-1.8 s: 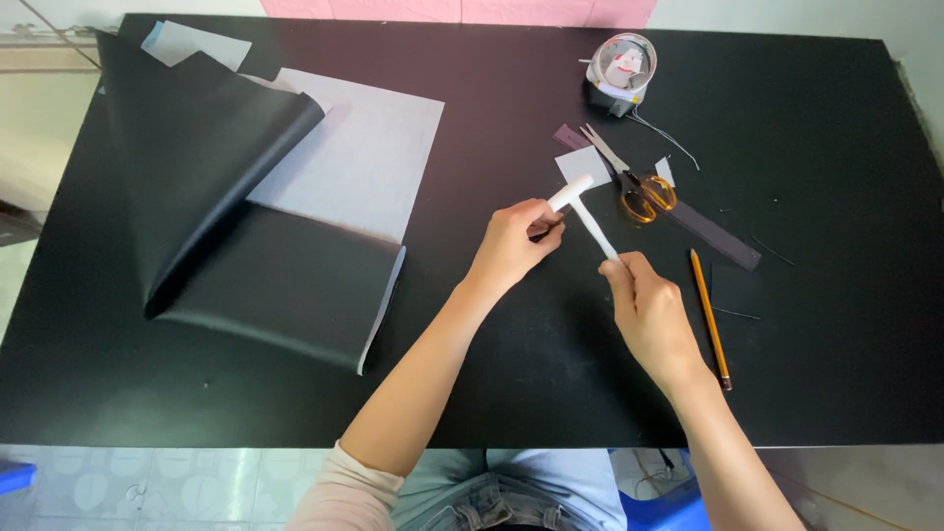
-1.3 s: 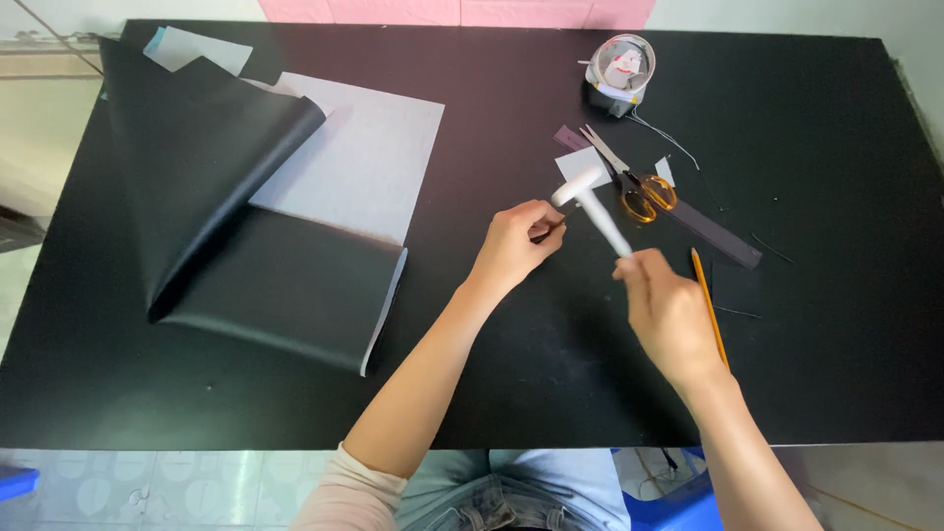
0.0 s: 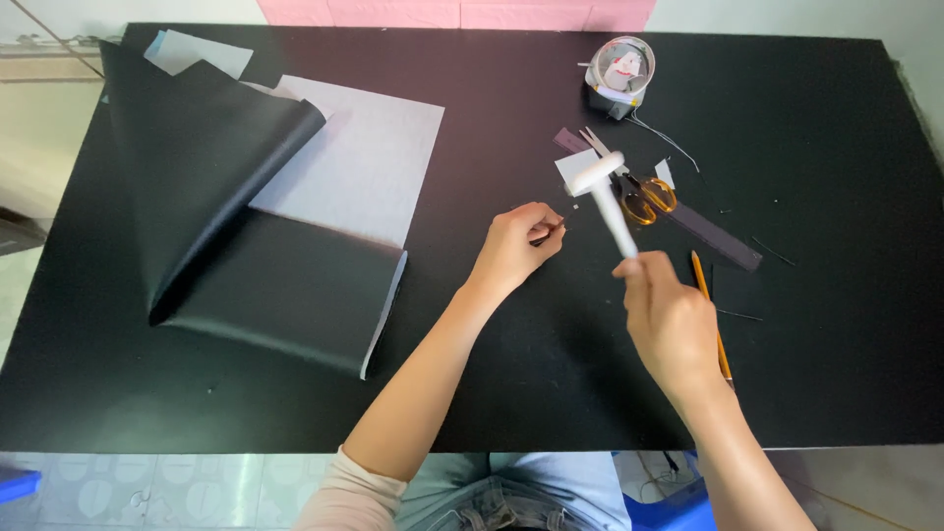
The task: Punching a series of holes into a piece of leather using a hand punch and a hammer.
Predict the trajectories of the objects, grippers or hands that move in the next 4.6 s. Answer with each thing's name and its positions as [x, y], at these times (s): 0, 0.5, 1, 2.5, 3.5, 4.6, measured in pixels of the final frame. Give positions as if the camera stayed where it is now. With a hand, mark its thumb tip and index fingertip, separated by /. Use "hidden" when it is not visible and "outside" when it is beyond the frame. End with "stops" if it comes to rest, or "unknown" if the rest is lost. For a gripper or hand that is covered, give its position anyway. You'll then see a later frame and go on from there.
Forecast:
small white hammer: [612, 214] [610, 212] [587, 224] [599, 207] stops
left hand: [563, 230]/[556, 230] [565, 231]/[558, 229] [564, 231]/[559, 227] [543, 231]/[551, 220] stops
right hand: [629, 269]/[622, 280] [632, 266]/[621, 276] [609, 271]/[605, 286] [548, 203]/[562, 226] [551, 211]/[563, 235] [576, 202]/[560, 226]

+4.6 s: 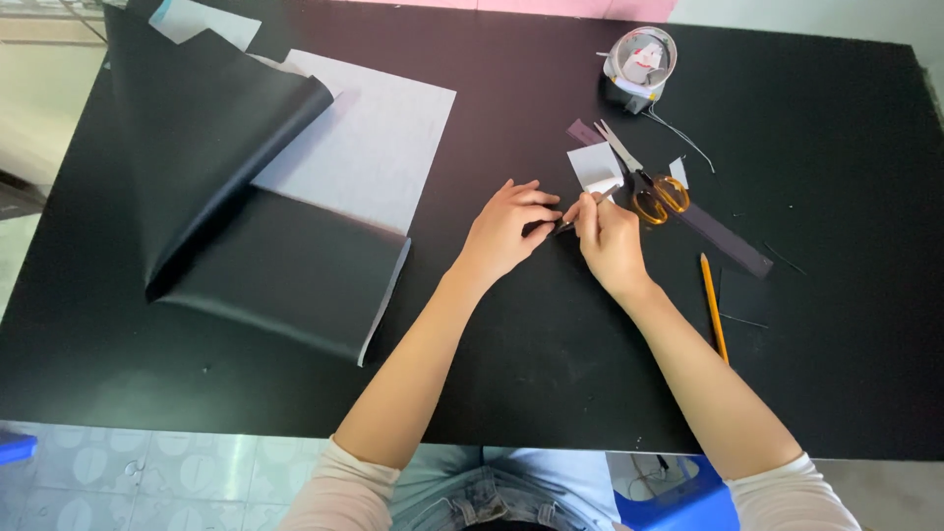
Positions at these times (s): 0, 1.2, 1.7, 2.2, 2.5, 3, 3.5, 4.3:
small white hammer: [606, 192] [606, 192] [606, 192] [606, 192] [606, 192] [606, 192] [606, 192] [631, 231]
metal hand punch: [590, 208] [595, 205] [584, 205] [582, 202] [585, 202] [574, 196] [575, 197] [574, 203]
left hand: [553, 226]/[559, 221] [554, 224]/[558, 219] [553, 225]/[559, 220] [553, 213]/[567, 197] [587, 215]/[589, 199] [577, 208]/[575, 199] [575, 219]/[573, 208] [568, 225]/[570, 214]
right hand: [587, 195]/[568, 220] [589, 195]/[574, 220] [573, 202]/[571, 224] [561, 204]/[573, 226] [567, 212]/[574, 218] [647, 195]/[628, 194] [646, 194]/[659, 193] [631, 269]/[648, 272]

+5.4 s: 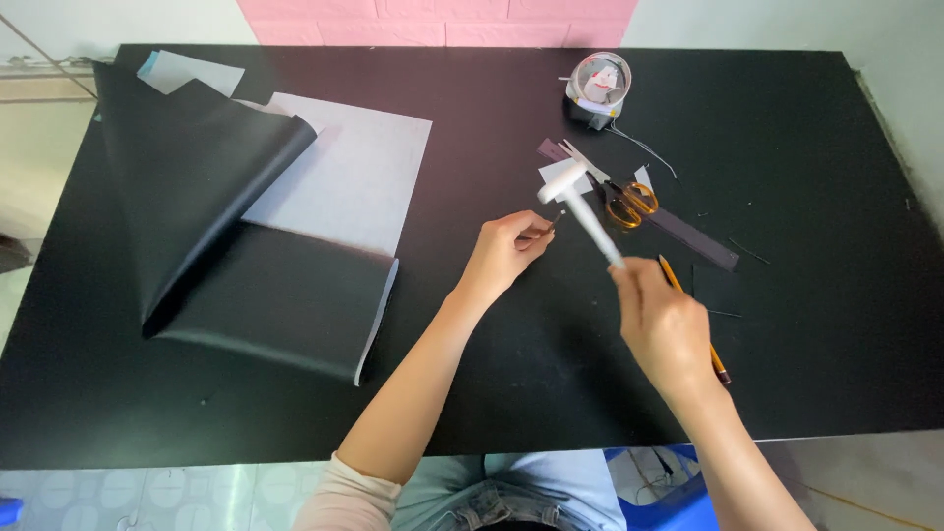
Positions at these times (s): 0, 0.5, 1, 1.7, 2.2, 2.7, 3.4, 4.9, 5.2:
small white hammer: [586, 218] [587, 218] [584, 217] [576, 228] [587, 233] [593, 238] [572, 208] stops
left hand: [552, 237]/[554, 229] [551, 238]/[552, 230] [550, 240]/[552, 232] [551, 238]/[550, 228] [551, 239]/[550, 229] [549, 238]/[551, 230] [537, 234]/[545, 230] [534, 232]/[529, 226] [533, 233]/[529, 225]
right hand: [611, 274]/[617, 280] [610, 277]/[612, 284] [609, 278]/[610, 283] [609, 280]/[608, 286] [615, 287]/[611, 291] [624, 267]/[632, 278] [537, 212]/[551, 226] [535, 224]/[548, 235] [530, 220]/[544, 232]

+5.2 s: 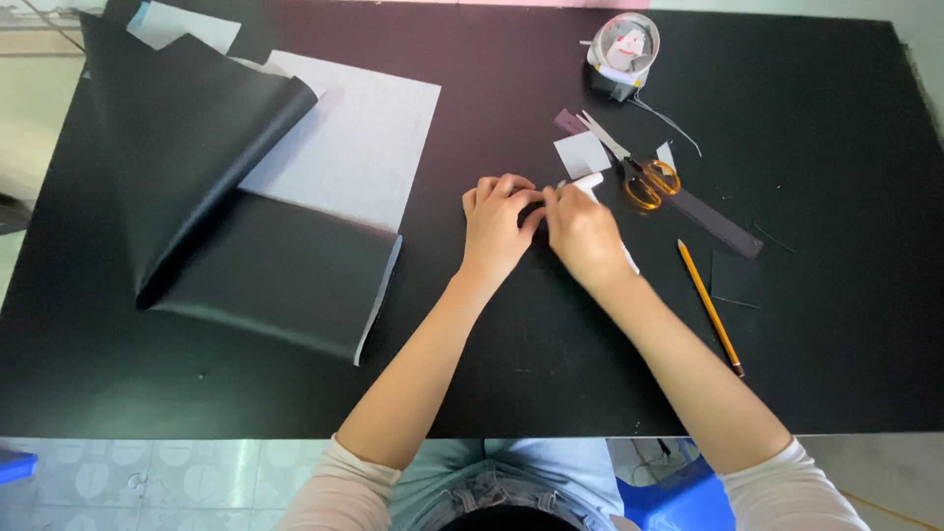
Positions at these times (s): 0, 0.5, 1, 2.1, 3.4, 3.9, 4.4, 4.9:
small white hammer: [593, 195] [593, 195] [593, 195] [593, 195] [593, 195] [593, 195] [672, 173] [634, 179]
metal hand punch: [558, 190] [604, 190] [588, 184] [578, 189] [586, 187] [573, 190] stops
left hand: [544, 210]/[540, 201] [547, 213]/[551, 197] [547, 214]/[550, 197] [548, 213]/[551, 199] [582, 197]/[584, 190] [572, 205]/[571, 199] stops
right hand: [542, 196]/[556, 209] [603, 174]/[577, 203] [569, 184]/[565, 207] [559, 191]/[565, 213] [627, 190]/[629, 191] [628, 248]/[651, 247] [681, 233]/[658, 229] [641, 246]/[645, 254]

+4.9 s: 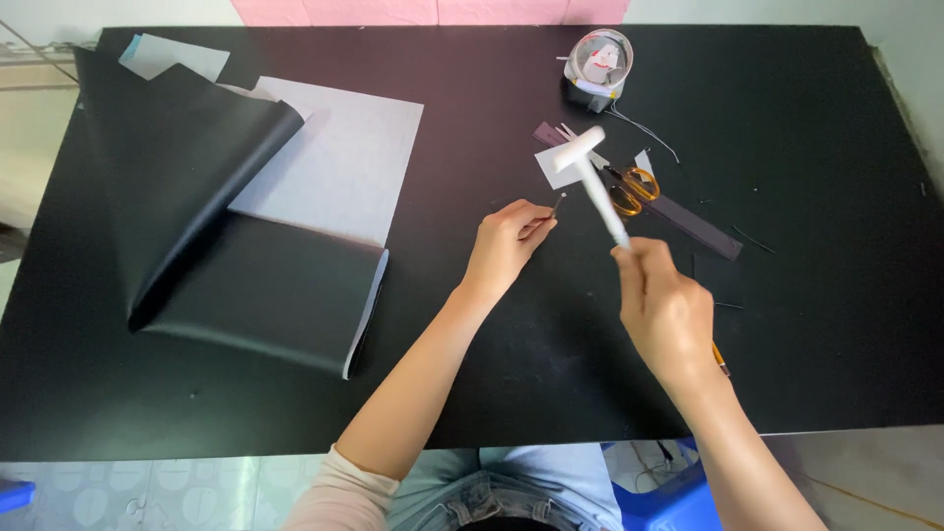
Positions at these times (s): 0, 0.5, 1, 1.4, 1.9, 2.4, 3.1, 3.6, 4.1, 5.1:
small white hammer: [597, 192] [586, 205] [585, 211] [583, 205] [608, 188] [584, 211] [577, 198] stops
left hand: [554, 223]/[556, 214] [554, 224]/[555, 214] [553, 223]/[555, 213] [553, 223]/[555, 213] [552, 221]/[553, 214] [553, 221]/[553, 214] [527, 212]/[526, 201] [536, 220]/[530, 204] [536, 217]/[530, 203] [558, 272]/[536, 231]
right hand: [620, 254]/[624, 261] [609, 260]/[615, 268] [608, 263]/[610, 271] [611, 261]/[611, 267] [622, 245]/[622, 252] [593, 243]/[615, 243] [559, 198]/[555, 211] [560, 196]/[558, 214] [543, 205]/[553, 219] [550, 193]/[552, 213]

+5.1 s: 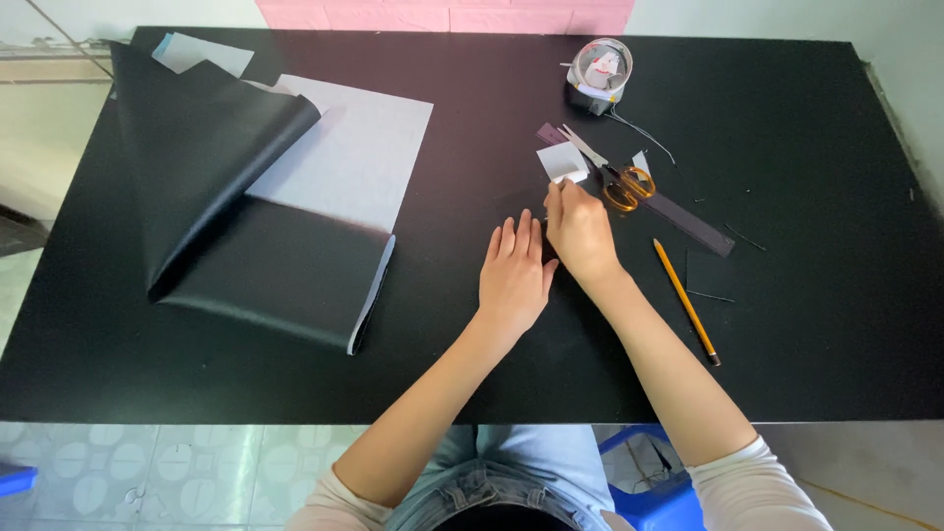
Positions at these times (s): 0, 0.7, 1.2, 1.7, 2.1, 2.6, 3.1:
metal hand punch: [556, 187] [547, 179] [542, 171] [560, 196] [553, 192] [546, 188] [535, 196]
left hand: [556, 262]/[536, 224] [757, 453]/[786, 463] [779, 508]/[820, 505] [567, 329]/[566, 273] [534, 285]/[513, 233] [516, 264]/[505, 228] [526, 267]/[520, 226]
right hand: [551, 187]/[552, 207] [539, 192]/[546, 190] [534, 189]/[544, 204] [559, 192]/[548, 202] [544, 191]/[538, 212] [531, 205]/[546, 226] [525, 209]/[538, 231]

